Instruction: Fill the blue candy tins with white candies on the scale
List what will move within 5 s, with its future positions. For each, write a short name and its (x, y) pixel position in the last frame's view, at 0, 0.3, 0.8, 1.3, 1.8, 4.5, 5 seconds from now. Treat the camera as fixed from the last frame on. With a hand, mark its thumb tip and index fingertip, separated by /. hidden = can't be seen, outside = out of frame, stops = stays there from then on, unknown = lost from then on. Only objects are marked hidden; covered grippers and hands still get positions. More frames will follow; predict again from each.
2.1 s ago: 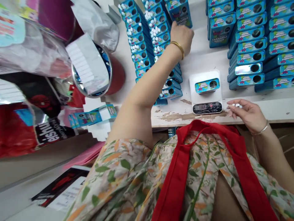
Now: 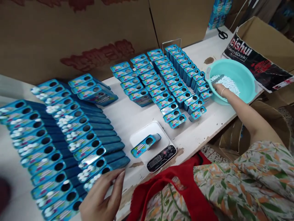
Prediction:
handful of white candies: hidden (226, 86) (185, 103) (155, 131) hidden hidden hidden
handful of white candies: hidden hidden hidden hidden hidden (169, 117) (150, 136)
left hand: (123, 177)/(125, 174) (123, 179)/(124, 177) (129, 185)/(133, 183) (134, 193)/(138, 189) (134, 186)/(139, 183) (127, 180)/(130, 173) (130, 183)/(134, 176)

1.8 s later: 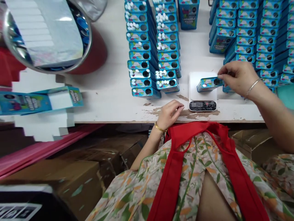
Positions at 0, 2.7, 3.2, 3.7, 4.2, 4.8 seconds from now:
handful of white candies: hidden (257, 71) (222, 79) (235, 85) (232, 99) (229, 111)
left hand: (184, 108)/(184, 109) (184, 100)/(185, 97) (183, 104)/(184, 102) (183, 102)/(185, 101) (183, 102)/(184, 102) (196, 91)/(194, 83)
right hand: (219, 77)/(215, 79) (251, 73)/(250, 71) (215, 85)/(214, 81) (228, 78)/(226, 77) (215, 81)/(215, 79) (228, 107)/(227, 105)

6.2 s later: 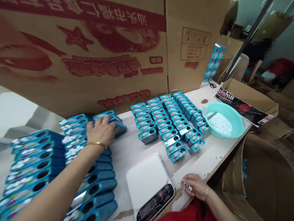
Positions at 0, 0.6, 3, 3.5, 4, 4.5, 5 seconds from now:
blue candy tin: (115, 126) (154, 177) (146, 179) stops
left hand: (118, 126)/(114, 128) (156, 174)/(156, 168) outside outside outside outside outside
right hand: (183, 180)/(182, 185) (189, 191)/(186, 182) (204, 122)/(207, 114) unknown

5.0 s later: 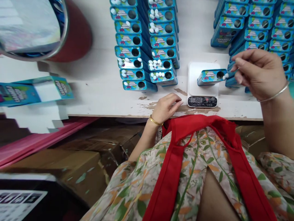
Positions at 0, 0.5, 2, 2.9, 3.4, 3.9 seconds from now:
blue candy tin: (213, 77) (213, 77) (213, 77) (213, 76) (229, 42) (227, 43)
left hand: (183, 102)/(182, 103) (185, 101)/(183, 103) (203, 83)/(203, 79) (215, 82)/(215, 70) (227, 51)/(231, 36) outside
right hand: (233, 60)/(233, 61) (233, 78)/(235, 77) (220, 78)/(216, 78) (226, 105)/(223, 103) (226, 104)/(221, 103) (215, 97)/(212, 92)

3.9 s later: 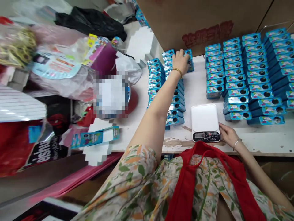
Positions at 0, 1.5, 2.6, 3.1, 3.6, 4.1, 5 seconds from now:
blue candy tin: (187, 63) (198, 123) stops
handful of white candies: hidden hidden hidden hidden outside (265, 105) hidden
left hand: (189, 64)/(189, 60) (186, 137)/(188, 134) (191, 133)/(190, 122) (178, 128)/(181, 120) (178, 127)/(182, 121) (179, 132)/(181, 128) (176, 137)/(179, 135)
right hand: (219, 129)/(216, 125) (211, 134)/(211, 133) (270, 102)/(268, 100) (293, 108)/outside outside (258, 103)/(261, 103) (200, 119)/(201, 119)

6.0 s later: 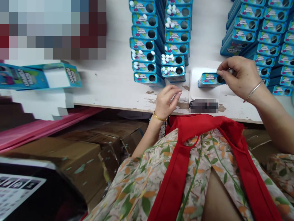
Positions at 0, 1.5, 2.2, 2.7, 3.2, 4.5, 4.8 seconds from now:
handful of white candies: (230, 71) (237, 74) hidden hidden hidden hidden hidden
left hand: (180, 93)/(183, 92) (181, 94)/(183, 93) (182, 97)/(184, 95) (185, 100)/(184, 99) (189, 98)/(192, 97) (178, 97)/(180, 96) (179, 96)/(181, 95)
right hand: (218, 72)/(215, 74) (231, 72)/(237, 72) (277, 58)/(271, 62) (290, 103)/(293, 104) outside (233, 68)/(236, 72) (241, 74)/(242, 72)

